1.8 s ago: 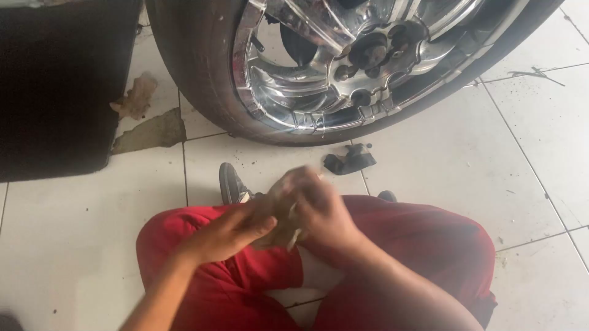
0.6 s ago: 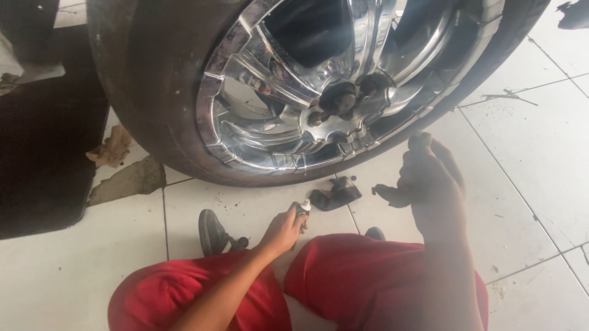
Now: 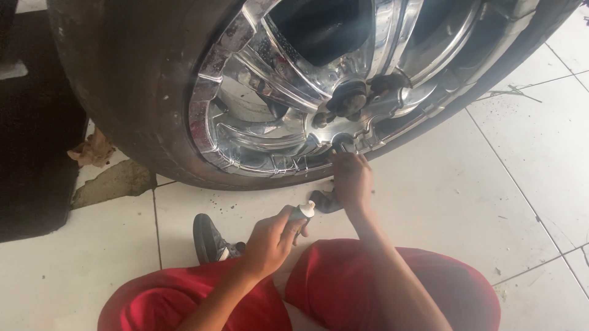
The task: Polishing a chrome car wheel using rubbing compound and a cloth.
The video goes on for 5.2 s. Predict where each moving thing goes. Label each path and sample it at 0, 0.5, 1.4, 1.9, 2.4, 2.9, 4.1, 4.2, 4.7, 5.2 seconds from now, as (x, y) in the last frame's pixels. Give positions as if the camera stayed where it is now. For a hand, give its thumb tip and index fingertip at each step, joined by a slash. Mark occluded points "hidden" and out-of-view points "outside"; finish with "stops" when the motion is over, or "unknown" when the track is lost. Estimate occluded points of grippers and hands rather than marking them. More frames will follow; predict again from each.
green and orange rubbing compound tube with white top: (301, 216) (311, 168) (317, 173) (328, 171) (327, 172) (326, 174) (324, 174) (321, 170) (310, 163) (313, 168)
small dirty polishing cloth: (335, 191) (322, 192) (365, 179) (350, 178) (340, 178) (337, 181) (336, 181) (340, 184) (334, 195) (354, 175)
left hand: (302, 220)/(303, 220) (317, 171)/(317, 158) (323, 175)/(325, 178) (329, 176)/(334, 178) (328, 176)/(329, 183) (323, 176)/(331, 172) (322, 177)/(327, 177) (322, 171)/(327, 170) (313, 161)/(321, 158) (313, 170)/(319, 164)
right hand: (336, 160)/(340, 155) (325, 166)/(325, 158) (351, 156)/(349, 159) (352, 157)/(341, 152) (336, 170)/(343, 146) (339, 168)/(339, 151) (341, 172)/(338, 155) (351, 166)/(345, 153) (340, 171)/(337, 159) (372, 155)/(374, 135)

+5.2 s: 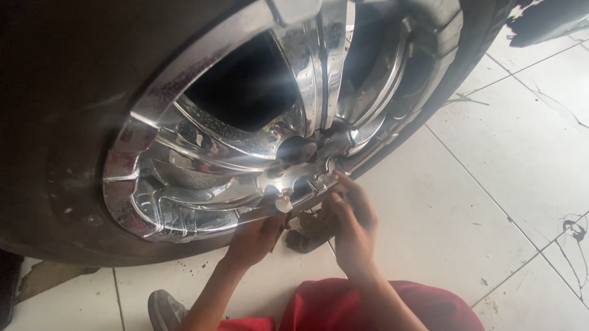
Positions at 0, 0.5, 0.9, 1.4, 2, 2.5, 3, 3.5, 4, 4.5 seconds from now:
green and orange rubbing compound tube with white top: (281, 212) (275, 225) (266, 213) stops
small dirty polishing cloth: (322, 221) (392, 144) hidden hidden hidden hidden hidden hidden hidden hidden
left hand: (281, 216)/(287, 206) (279, 227)/(279, 220) (272, 219)/(272, 206) stops
right hand: (337, 198)/(337, 174) (386, 115)/(421, 63) (376, 86)/(416, 40) (375, 90)/(407, 43) (384, 88)/(410, 39) (373, 142)/(382, 87) (391, 88)/(407, 25) (368, 144)/(368, 95) (388, 101)/(404, 35) (375, 146)/(375, 120)

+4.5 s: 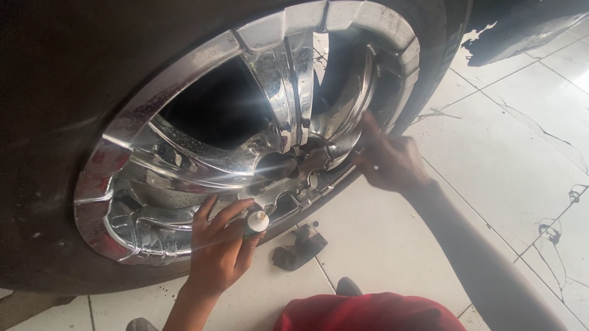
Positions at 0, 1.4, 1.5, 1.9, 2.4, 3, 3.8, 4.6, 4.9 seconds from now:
green and orange rubbing compound tube with white top: (255, 227) (258, 230) (261, 233) (327, 166) (308, 152) (365, 116) (351, 153) (348, 142) (342, 146)
left hand: (263, 231)/(261, 221) (268, 233)/(265, 224) (272, 238)/(266, 229) (343, 182)/(325, 152) (317, 140)/(295, 130) (363, 132)/(363, 117) (354, 164)/(342, 149) (354, 146)/(346, 139) (351, 150)/(341, 153)
right hand: (360, 159)/(358, 135) (349, 166)/(362, 117) (361, 156)/(377, 113) (366, 112)/(381, 61) (342, 159)/(368, 95) (389, 139)/(423, 66) (402, 128)/(413, 47) (373, 146)/(359, 113) (389, 108)/(410, 41)

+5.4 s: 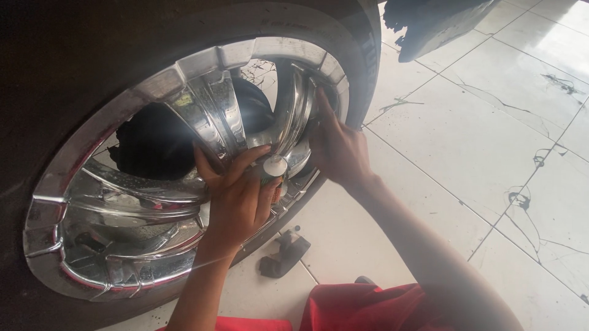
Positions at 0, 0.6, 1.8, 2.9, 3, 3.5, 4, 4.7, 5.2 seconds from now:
right hand: (318, 136)/(318, 91) (318, 152)/(326, 102) (312, 167)/(296, 136) (317, 155)/(311, 119) (321, 141)/(320, 99) (312, 153)/(290, 129) (319, 131)/(310, 78) (320, 126)/(318, 73) (317, 140)/(322, 85)

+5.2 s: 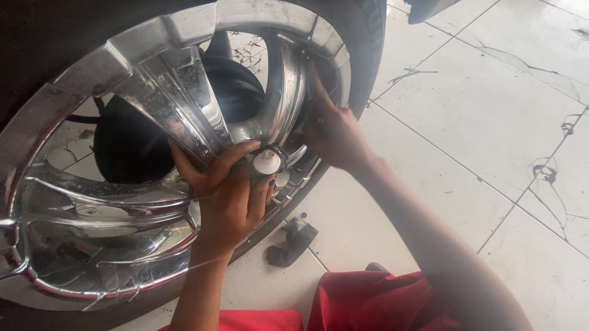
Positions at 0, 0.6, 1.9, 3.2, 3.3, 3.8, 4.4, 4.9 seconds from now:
green and orange rubbing compound tube with white top: (264, 173) (266, 174) (256, 174) (254, 175) (254, 173) (255, 173) (259, 175) (286, 159)
small dirty polishing cloth: hidden hidden hidden (268, 131) (275, 125) (283, 106) (294, 62) (284, 65)
left hand: (267, 176)/(263, 179) (267, 175)/(265, 174) (259, 179)/(259, 167) (259, 174)/(255, 172) (257, 174)/(252, 169) (257, 172)/(254, 168) (257, 166)/(253, 166) (291, 166)/(275, 161)
right hand: (310, 130)/(312, 68) (316, 128)/(315, 66) (302, 134)/(291, 79) (288, 144)/(276, 146) (292, 149)/(275, 127) (284, 126)/(277, 103) (287, 85)/(287, 77) (282, 91)/(284, 77)

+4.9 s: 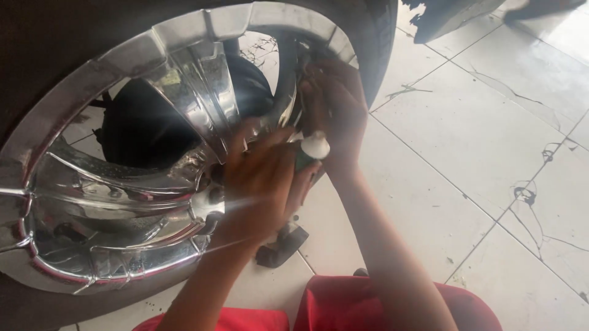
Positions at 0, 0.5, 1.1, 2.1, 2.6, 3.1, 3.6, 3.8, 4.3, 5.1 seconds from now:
green and orange rubbing compound tube with white top: (308, 158) (280, 159) (271, 171) (277, 171) stops
small dirty polishing cloth: (313, 66) (290, 60) (302, 113) (313, 69) (314, 79) (305, 132) (302, 136) (305, 111) (319, 84) (311, 120)
left hand: (313, 165)/(296, 159) (283, 157)/(268, 153) (269, 160)/(271, 142) (274, 159)/(275, 152) (275, 161)/(277, 149) (275, 161)/(276, 149) (273, 162)/(271, 151) (273, 163)/(272, 151) (272, 162)/(273, 155) (271, 161)/(274, 148)
right hand: (307, 91)/(312, 78) (283, 95)/(284, 62) (287, 140)/(297, 105) (311, 94)/(321, 68) (309, 100)/(320, 70) (266, 167)/(314, 123) (267, 171)/(301, 132) (294, 134)/(317, 102) (309, 103)/(315, 84) (302, 135)/(303, 122)

